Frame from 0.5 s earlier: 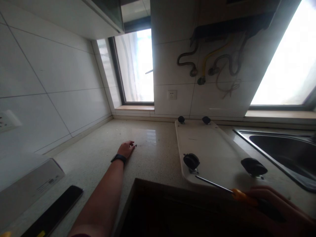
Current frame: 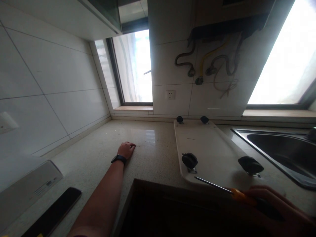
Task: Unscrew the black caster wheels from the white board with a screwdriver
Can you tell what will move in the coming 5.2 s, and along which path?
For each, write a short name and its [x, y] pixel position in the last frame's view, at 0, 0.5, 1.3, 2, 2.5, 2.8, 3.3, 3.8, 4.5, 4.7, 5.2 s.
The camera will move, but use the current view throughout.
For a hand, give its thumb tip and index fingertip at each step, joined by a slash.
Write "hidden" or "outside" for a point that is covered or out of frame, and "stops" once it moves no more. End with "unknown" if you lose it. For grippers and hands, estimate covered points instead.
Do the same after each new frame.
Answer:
orange and black screwdriver: hidden [239, 190] [247, 182] [242, 153] [197, 139] [190, 142] [192, 142] [193, 141] [192, 142] [192, 142] [194, 142]
black caster wheel: [190, 161] [190, 161] [191, 160] [196, 163] stops
left hand: [134, 146]/[135, 146] [140, 138]/[141, 136] [184, 157]/[187, 150] [183, 163]/[192, 160] [179, 156]/[186, 156] [186, 158]/[189, 158] [187, 160]/[190, 159] [188, 160]/[190, 158] [190, 160]/[193, 157] [189, 160]/[191, 158] [182, 158]/[183, 165]

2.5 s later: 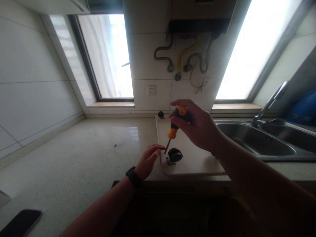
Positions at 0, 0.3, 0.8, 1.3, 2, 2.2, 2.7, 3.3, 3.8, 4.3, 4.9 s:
orange and black screwdriver: [172, 132] [167, 136] [169, 135] [170, 135] [168, 136] [168, 136] [171, 136] [188, 145] [188, 147] [190, 146] [190, 145]
white board with casters: [185, 142] [185, 142] [185, 142] [185, 142] [185, 142] [185, 142] [184, 143] [192, 146] [196, 147] stops
left hand: [159, 150]/[165, 149] [165, 152]/[168, 151] [167, 153]/[169, 152] [167, 153]/[169, 151] [168, 153]/[171, 150] [168, 153]/[170, 150] [162, 152]/[163, 158] [176, 164]/[172, 172] [190, 158]/[195, 155] [194, 159]/[192, 159] [192, 157]/[196, 153]
right hand: [171, 119]/[170, 106] [160, 126]/[157, 113] [163, 124]/[161, 113] [162, 124]/[168, 116] [165, 122]/[163, 116] [162, 124]/[163, 115] [169, 123]/[168, 112] [190, 131]/[183, 116] [190, 132]/[184, 117] [194, 132]/[187, 116] [194, 134]/[190, 116]

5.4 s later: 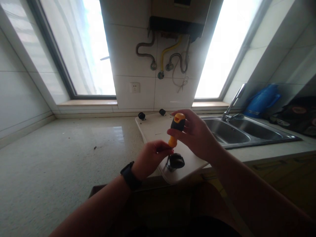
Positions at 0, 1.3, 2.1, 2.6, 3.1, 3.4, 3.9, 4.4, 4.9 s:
right hand: [166, 132]/[173, 118] [170, 123]/[171, 114] [178, 125]/[170, 113] [165, 130]/[167, 119] [175, 127]/[169, 111] [175, 127]/[169, 112] [180, 127]/[170, 112] [166, 132]/[169, 115] [169, 130]/[169, 112]

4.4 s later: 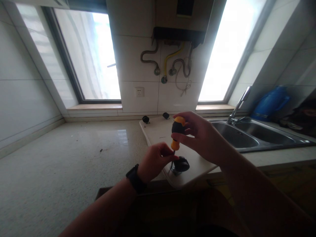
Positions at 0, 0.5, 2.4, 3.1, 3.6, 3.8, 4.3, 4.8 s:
orange and black screwdriver: [175, 144] [176, 143] hidden hidden [227, 148] [226, 150] [219, 150] [211, 141]
black caster wheel: [181, 165] [181, 165] [181, 165] [181, 165] [181, 165] [182, 164] [179, 169] [157, 164]
left hand: [180, 159]/[173, 156] [180, 157]/[176, 154] [100, 148]/[100, 150] [98, 144]/[100, 144] [161, 150]/[163, 144] [181, 179]/[182, 154] [192, 186]/[186, 167] [157, 172]/[166, 166]

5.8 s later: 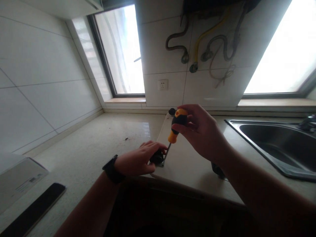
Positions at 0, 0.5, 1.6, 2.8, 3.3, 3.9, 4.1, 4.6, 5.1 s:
orange and black screwdriver: [173, 137] [172, 139] [170, 138] [166, 137] [163, 135] stops
left hand: [152, 165]/[169, 152] [153, 167]/[169, 152] [165, 158]/[170, 151] [171, 146]/[169, 146] [169, 143]/[165, 148] [168, 145]/[171, 143] [169, 145]/[171, 145] [169, 146]/[167, 145] [169, 145]/[167, 146]
right hand: [171, 127]/[177, 111] [170, 129]/[176, 114] [163, 129]/[176, 116] [158, 125]/[167, 114] [157, 119]/[157, 112] [163, 120]/[160, 110] [159, 121]/[163, 111] [162, 120]/[159, 114] [159, 120]/[164, 113]

